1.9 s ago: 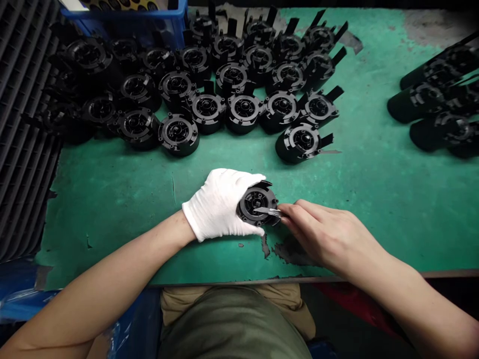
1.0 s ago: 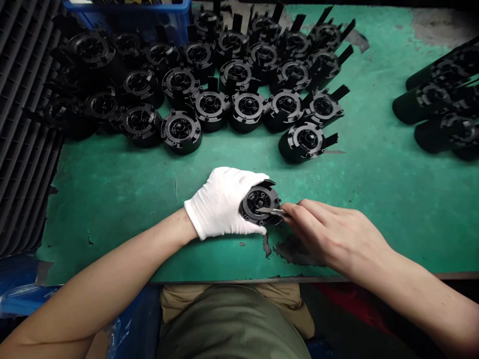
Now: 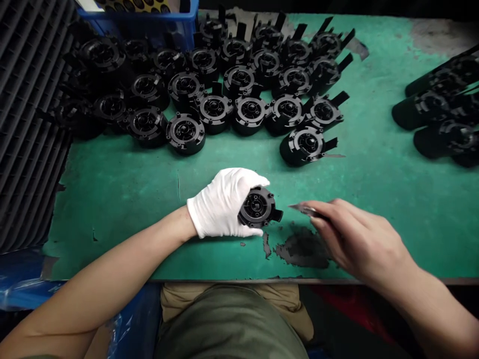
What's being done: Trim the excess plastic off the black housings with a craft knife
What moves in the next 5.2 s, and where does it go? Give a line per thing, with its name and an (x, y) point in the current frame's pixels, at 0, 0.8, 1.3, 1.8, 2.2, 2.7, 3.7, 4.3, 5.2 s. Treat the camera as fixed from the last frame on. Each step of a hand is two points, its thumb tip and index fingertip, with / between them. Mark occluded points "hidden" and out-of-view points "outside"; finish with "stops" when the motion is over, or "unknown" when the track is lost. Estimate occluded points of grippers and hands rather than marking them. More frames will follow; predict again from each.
metal craft knife: (308, 210) (279, 215) (279, 216) (278, 219) (276, 221) (274, 224) (276, 217) (275, 221) (278, 220)
left hand: (265, 234)/(269, 184) (269, 244)/(256, 185) (270, 246)/(256, 185) (270, 246)/(256, 186) (264, 250)/(255, 187) (258, 245)/(255, 186) (256, 247)/(254, 187) (256, 247)/(254, 188) (255, 252)/(254, 188)
right hand: (306, 222)/(298, 209) (289, 225)/(284, 215) (298, 229)/(287, 219) (310, 236)/(288, 217) (292, 238)/(285, 220) (279, 238)/(281, 229) (311, 225)/(285, 214) (309, 245)/(284, 224) (307, 235)/(290, 225)

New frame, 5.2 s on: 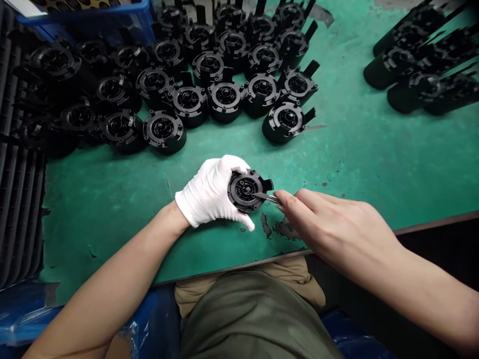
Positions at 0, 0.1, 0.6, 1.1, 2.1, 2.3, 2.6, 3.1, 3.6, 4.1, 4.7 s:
metal craft knife: (273, 199) (273, 198) (271, 197) (271, 195) (297, 190) (293, 182) (279, 186) (274, 184) (272, 184) (267, 184) (266, 185)
left hand: (256, 234)/(244, 172) (256, 232)/(244, 172) (256, 234)/(245, 173) (254, 233)/(244, 173) (248, 209)/(258, 152) (235, 200)/(260, 153) (254, 224)/(254, 158) (253, 228)/(254, 173) (254, 227)/(256, 174) stops
right hand: (302, 207)/(285, 201) (301, 205)/(284, 200) (307, 200)/(281, 194) (300, 197)/(284, 196) (300, 198)/(292, 189) (301, 191)/(290, 177) (289, 192)/(280, 179) (287, 188)/(277, 179) (289, 186)/(277, 180) (281, 186)/(271, 178) (296, 181)/(274, 178)

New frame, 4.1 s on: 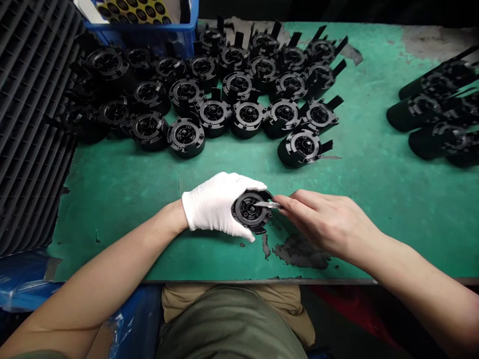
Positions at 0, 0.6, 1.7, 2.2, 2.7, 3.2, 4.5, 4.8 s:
black round plastic housing: (251, 209) (252, 209) (252, 208) (254, 204) (261, 205) stops
metal craft knife: (273, 204) (273, 205) (271, 224) (280, 228) (309, 209) (286, 209) (286, 212) (283, 204)
left hand: (255, 244)/(267, 193) (254, 244)/(265, 193) (254, 241)/(266, 192) (264, 235)/(268, 176) (268, 244)/(261, 182) (270, 238)/(263, 189) (271, 253)/(250, 200) (263, 238)/(272, 182)
right hand: (287, 209)/(278, 199) (303, 208)/(282, 201) (299, 239)/(279, 221) (272, 232)/(271, 219) (304, 216)/(300, 205) (293, 216)/(293, 210) (294, 220)/(296, 215) (294, 208)/(292, 204)

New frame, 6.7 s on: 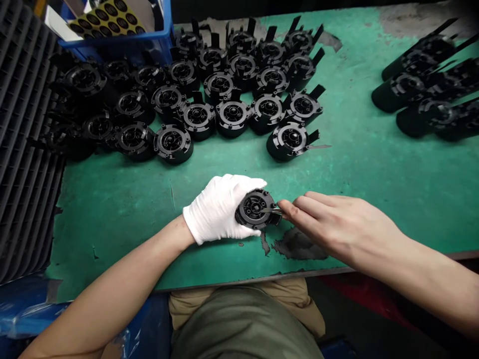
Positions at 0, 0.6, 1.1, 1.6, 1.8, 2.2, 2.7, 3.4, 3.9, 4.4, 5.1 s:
metal craft knife: (278, 210) (279, 202) (274, 201) (274, 208) (273, 209) (275, 209) (270, 215) (277, 212) (290, 210) (288, 192) (279, 198)
left hand: (258, 232)/(263, 184) (268, 238)/(252, 187) (266, 231)/(253, 187) (267, 234)/(251, 187) (268, 236)/(250, 187) (268, 239)/(243, 189) (268, 241)/(238, 194) (264, 238)/(240, 194) (259, 225)/(257, 185) (254, 221)/(265, 178) (265, 237)/(265, 179)
right hand: (305, 209)/(284, 203) (285, 210)/(282, 200) (281, 206)/(285, 208) (294, 216)/(282, 207) (297, 219)/(283, 208) (284, 218)/(282, 208) (278, 225)/(279, 214) (280, 222)/(275, 211) (296, 218)/(288, 207) (297, 198)/(288, 191) (313, 201)/(284, 196)

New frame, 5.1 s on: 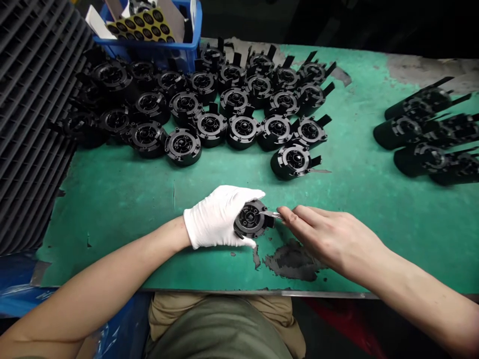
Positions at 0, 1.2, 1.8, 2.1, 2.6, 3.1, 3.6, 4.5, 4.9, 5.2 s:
metal craft knife: (276, 214) (277, 217) (275, 216) (275, 217) (274, 216) (275, 217) (277, 218) (276, 233) (271, 231) (271, 230)
left hand: (257, 250)/(266, 194) (256, 251)/(267, 198) (257, 251)/(266, 198) (258, 251)/(267, 199) (255, 251)/(266, 198) (255, 252)/(267, 201) (257, 251)/(267, 201) (265, 254)/(253, 200) stops
right hand: (308, 222)/(282, 213) (294, 224)/(285, 212) (311, 224)/(283, 213) (311, 221)/(284, 211) (308, 225)/(283, 213) (300, 218)/(278, 211) (301, 221)/(283, 213) (281, 241)/(275, 222) (280, 238)/(274, 226) (280, 238)/(275, 227)

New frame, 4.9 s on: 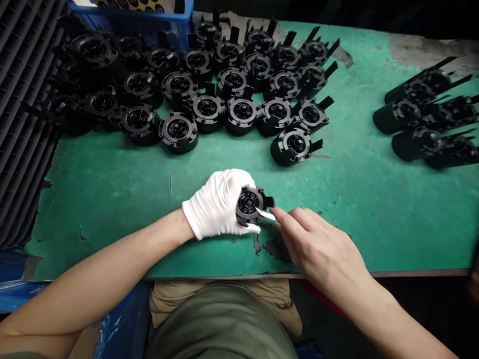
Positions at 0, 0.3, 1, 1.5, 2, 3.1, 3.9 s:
metal craft knife: (272, 217) (272, 216) (274, 209) (272, 210) (291, 212) (276, 207) (298, 196)
left hand: (264, 234)/(252, 187) (263, 231)/(252, 187) (262, 227)/(250, 187) (261, 227)/(251, 187) (250, 227)/(271, 181) (256, 238)/(270, 185) (259, 238)/(267, 186)
right hand: (282, 224)/(275, 212) (281, 223)/(276, 213) (284, 218)/(279, 208) (278, 217)/(276, 211) (298, 220)/(288, 210) (300, 204)/(278, 201) (303, 200)/(287, 187)

